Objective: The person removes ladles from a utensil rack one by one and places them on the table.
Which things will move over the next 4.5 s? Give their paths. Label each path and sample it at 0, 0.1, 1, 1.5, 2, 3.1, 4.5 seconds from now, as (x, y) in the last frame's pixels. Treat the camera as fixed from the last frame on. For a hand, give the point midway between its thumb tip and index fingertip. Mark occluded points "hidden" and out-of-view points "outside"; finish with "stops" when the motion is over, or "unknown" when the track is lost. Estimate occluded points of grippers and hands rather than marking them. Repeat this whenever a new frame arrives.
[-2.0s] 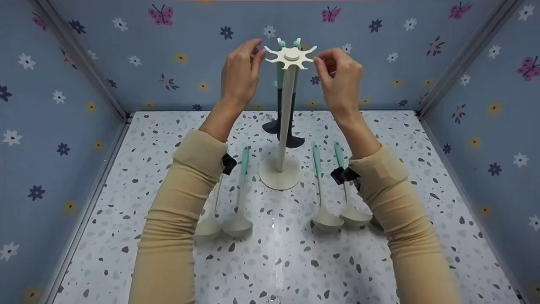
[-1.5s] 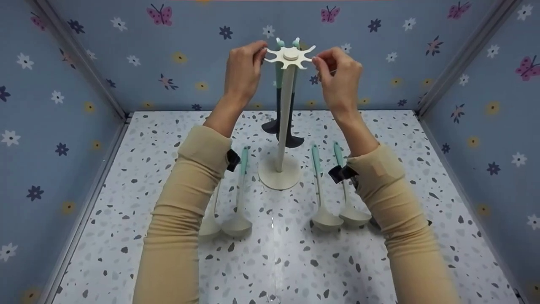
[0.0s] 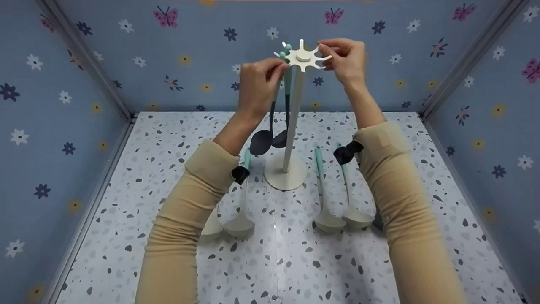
left hand: (282, 61) (281, 62) (271, 49) (276, 57) (279, 59) (268, 95) (272, 127)
right hand: (313, 42) (313, 43) (316, 51) (315, 45) (317, 44) (307, 57) (306, 57)

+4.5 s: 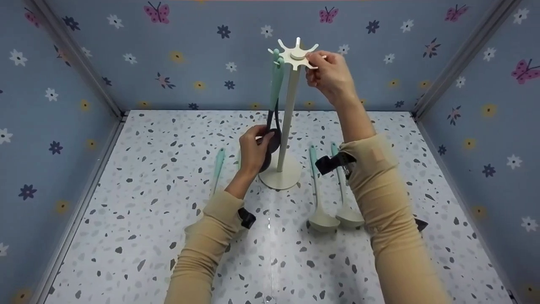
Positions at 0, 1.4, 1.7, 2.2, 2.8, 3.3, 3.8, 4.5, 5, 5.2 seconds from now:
black ladle with teal handle: (271, 112) (244, 113) (228, 117) (205, 129) (191, 146) (187, 163) (187, 175) (188, 182) stops
left hand: (266, 127) (240, 128) (224, 131) (201, 143) (184, 160) (176, 176) (176, 188) (177, 192) (180, 188) (184, 183)

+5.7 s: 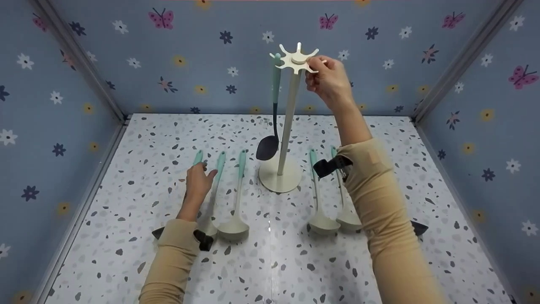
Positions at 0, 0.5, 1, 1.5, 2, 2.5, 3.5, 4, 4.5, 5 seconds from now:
black ladle with teal handle: (275, 106) (275, 106) (275, 106) (275, 106) (275, 107) (274, 108) (266, 106) (246, 105) (221, 113) (207, 128)
left hand: (206, 163) (235, 145) (255, 133) (267, 123) (270, 123) (269, 125) (261, 122) (242, 122) (217, 131) (199, 143)

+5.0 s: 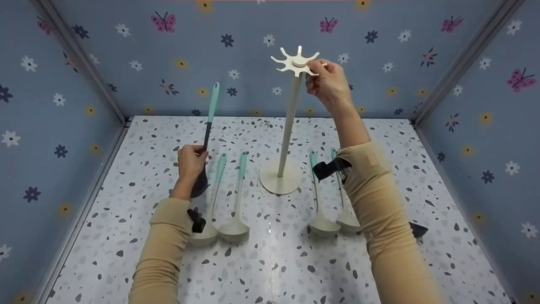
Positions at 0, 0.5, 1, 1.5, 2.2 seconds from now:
black ladle with teal handle: (208, 130) (190, 145) (176, 159) (170, 173) hidden
left hand: (200, 145) (180, 158) (164, 172) (155, 185) unknown

